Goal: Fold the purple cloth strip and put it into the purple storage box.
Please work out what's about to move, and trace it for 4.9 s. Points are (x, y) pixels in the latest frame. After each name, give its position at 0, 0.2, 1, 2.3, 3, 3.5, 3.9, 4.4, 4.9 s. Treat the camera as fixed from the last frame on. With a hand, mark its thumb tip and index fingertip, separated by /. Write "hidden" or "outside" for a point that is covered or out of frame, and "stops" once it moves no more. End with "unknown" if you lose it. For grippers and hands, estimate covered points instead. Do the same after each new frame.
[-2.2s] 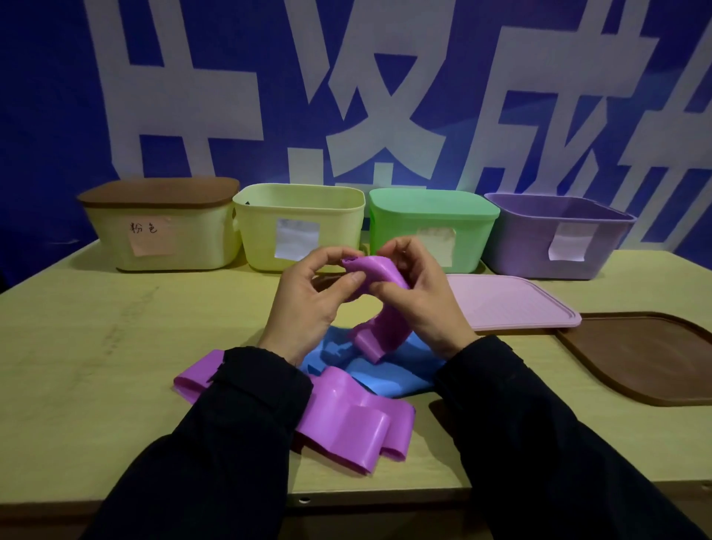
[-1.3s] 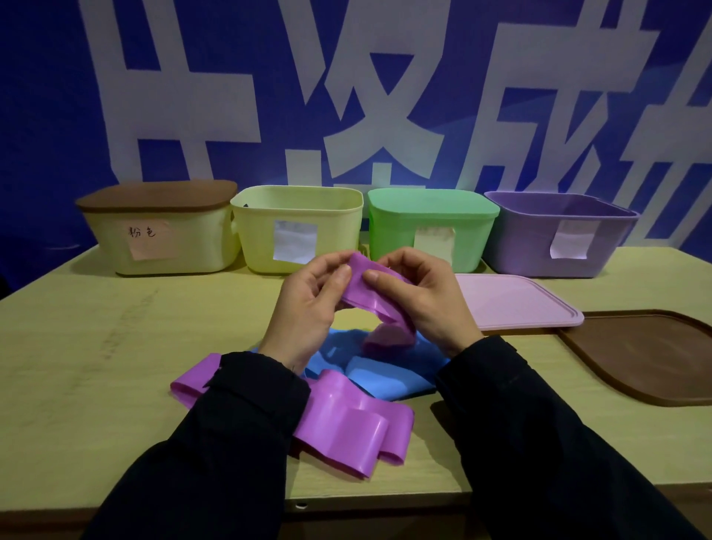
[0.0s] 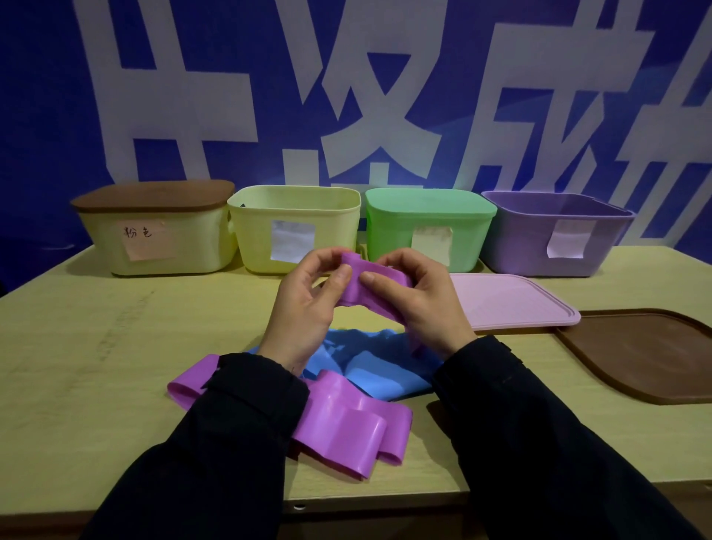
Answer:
left hand: (347, 266)/(353, 254) (342, 263)/(345, 239) (338, 261)/(333, 238) (351, 266)/(339, 250) (352, 270)/(363, 263) (366, 273)/(361, 259) (358, 273)/(362, 256) (351, 275)/(357, 253) (348, 274)/(353, 249)
right hand: (363, 277)/(374, 278) (356, 281)/(363, 273) (371, 276)/(375, 291) (368, 289)/(370, 295) (371, 273)/(367, 283) (367, 276)/(370, 281) (375, 275)/(377, 276) (368, 278)/(370, 282) (371, 279)/(380, 281)

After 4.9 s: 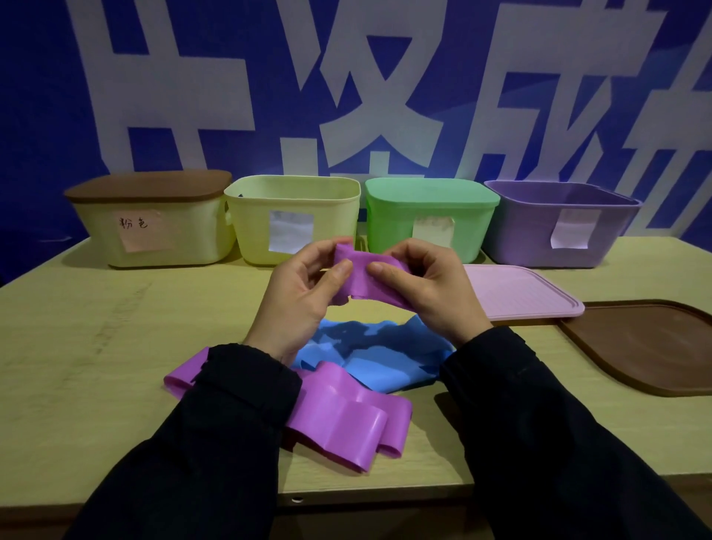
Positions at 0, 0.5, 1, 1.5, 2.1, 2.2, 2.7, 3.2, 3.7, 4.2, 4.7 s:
purple cloth strip: (363, 276) (362, 274) (361, 275) (361, 276) (368, 268) (373, 265) (375, 260) (376, 258) (378, 259) (369, 259) (375, 261)
left hand: (347, 264)/(352, 238) (357, 269)/(345, 247) (351, 261)/(360, 242) (354, 265)/(334, 244) (346, 259)/(327, 239) (350, 263)/(340, 242) (355, 267)/(331, 245) (351, 255)/(338, 236) (350, 259)/(349, 240) (339, 243)/(341, 234) (350, 259)/(349, 242)
right hand: (370, 269)/(379, 271) (365, 270)/(374, 272) (364, 267)/(376, 275) (367, 271)/(380, 274) (387, 280)/(389, 251) (395, 272)/(400, 239) (402, 258)/(400, 226) (395, 251)/(392, 245) (394, 245)/(386, 243) (381, 251)/(374, 246) (386, 250)/(380, 247)

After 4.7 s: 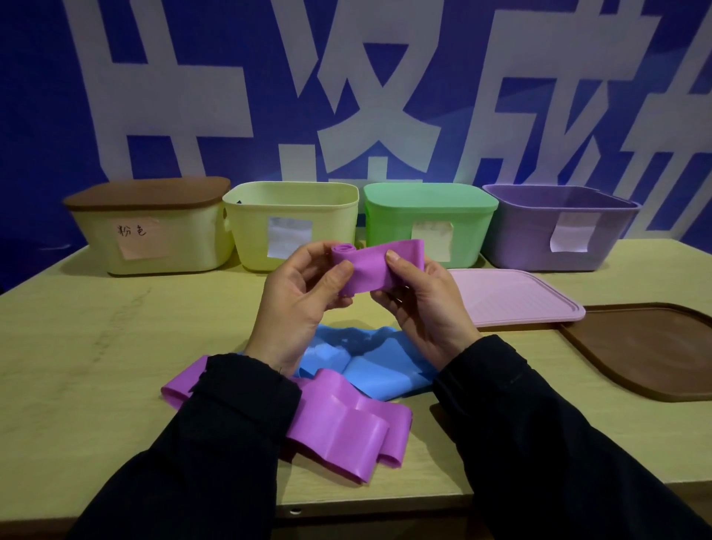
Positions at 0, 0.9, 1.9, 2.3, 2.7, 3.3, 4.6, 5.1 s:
left hand: (348, 266)/(347, 249) (338, 253)/(335, 240) (368, 276)/(345, 260) (344, 262)/(342, 233) (346, 262)/(341, 236) (360, 274)/(344, 248) (359, 267)/(338, 242) (376, 269)/(352, 252)
right hand: (384, 255)/(378, 253) (396, 252)/(396, 253) (383, 262)/(378, 263) (378, 259)/(371, 260) (377, 259)/(370, 261) (372, 262)/(365, 261) (371, 261)/(365, 263) (366, 266)/(361, 268)

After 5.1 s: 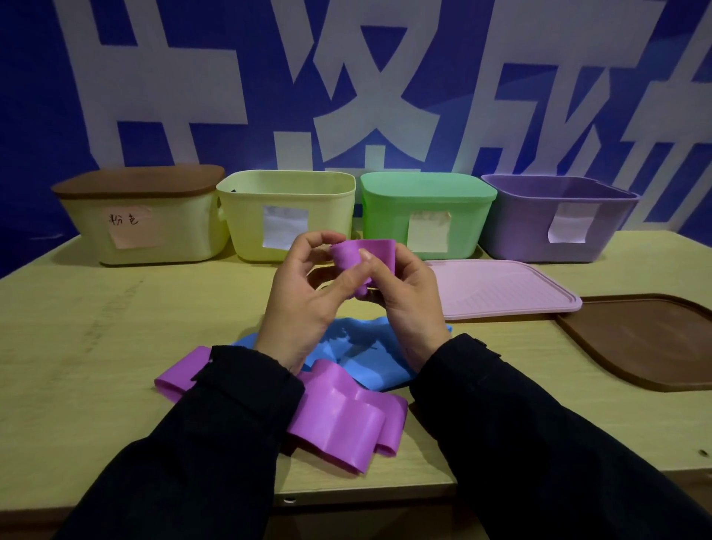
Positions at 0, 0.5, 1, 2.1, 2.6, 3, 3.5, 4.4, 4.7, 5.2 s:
purple cloth strip: (363, 259) (361, 258) (358, 259) (352, 253) (341, 261) (358, 250) (481, 210) (551, 172) hidden hidden
left hand: (372, 258)/(348, 240) (352, 256)/(331, 236) (337, 255)/(341, 234) (343, 257)/(349, 233) (343, 251)/(349, 235) (353, 245)/(363, 239) (465, 196)/(467, 193) (540, 176)/(541, 178) (533, 178)/(541, 182) (435, 201)/(440, 209)
right hand: (362, 255)/(357, 258) (370, 248)/(362, 249) (360, 254)/(357, 257) (365, 256)/(365, 251) (348, 266)/(372, 268) (349, 260)/(362, 248) (486, 220)/(496, 215) (559, 177)/(566, 179) (545, 182)/(542, 186) (434, 222)/(431, 226)

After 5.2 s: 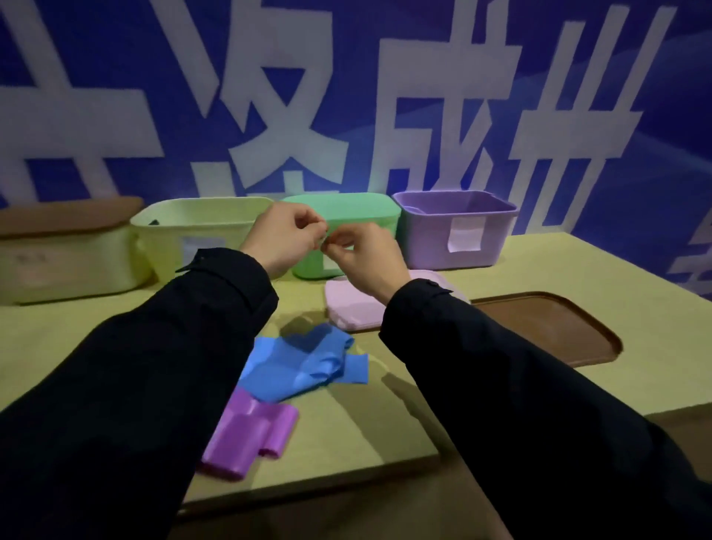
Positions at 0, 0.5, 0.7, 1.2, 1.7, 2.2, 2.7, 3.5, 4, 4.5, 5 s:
purple cloth strip: (236, 434) (236, 434) (144, 423) (173, 340) (277, 247) (311, 276) (294, 277) (258, 313) (244, 291) (259, 295) (274, 286)
purple cloth strip: (279, 430) (279, 430) (279, 430) (279, 430) (190, 405) (213, 441) stops
left hand: (323, 229)/(325, 237) (147, 310)/(146, 322) (116, 316)/(116, 331) (86, 270)/(103, 287) (213, 242)/(204, 249) (254, 320)/(259, 298) (209, 249)/(213, 255) (241, 283)/(258, 249) (213, 236)/(217, 209) (217, 211)/(230, 191) (185, 191)/(207, 214)
right hand: (324, 247)/(325, 250) (131, 362)/(152, 367) (52, 415)/(101, 398) (135, 301)/(130, 322) (272, 217)/(260, 226) (318, 225)/(309, 235) (307, 251)/(301, 266) (327, 268)/(322, 288) (313, 252)/(311, 257) (266, 220)/(244, 226) (259, 221)/(259, 223)

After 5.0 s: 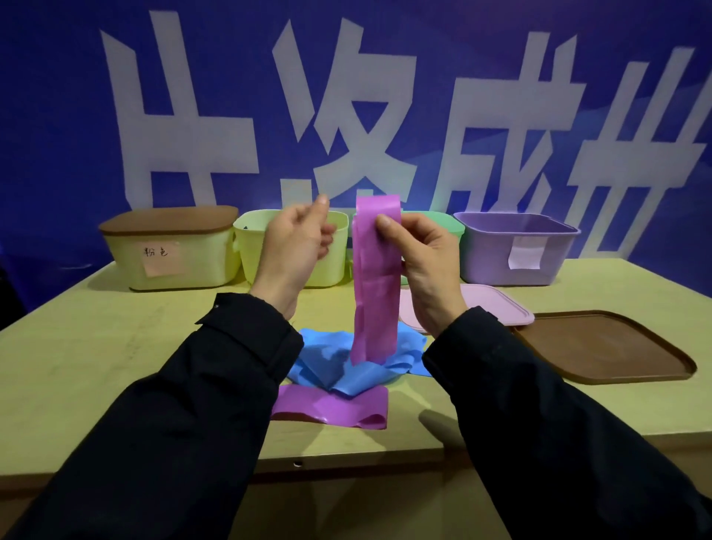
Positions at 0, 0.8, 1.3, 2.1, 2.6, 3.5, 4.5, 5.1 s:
purple cloth strip: (376, 281) (361, 291) (351, 301) (343, 321) (341, 311) stops
left hand: (326, 196)/(333, 216) (351, 232)/(372, 230) (346, 252)/(358, 267) (338, 289)/(346, 286) (335, 281)/(345, 286) (337, 289)/(338, 282) (338, 297)/(336, 284) (332, 286)/(333, 279)
right hand: (380, 223)/(378, 225) (369, 237)/(357, 229) (362, 256)/(361, 263) (350, 288)/(348, 297) (348, 285)/(354, 280) (346, 292)/(344, 288) (349, 293)/(347, 279) (352, 290)/(347, 286)

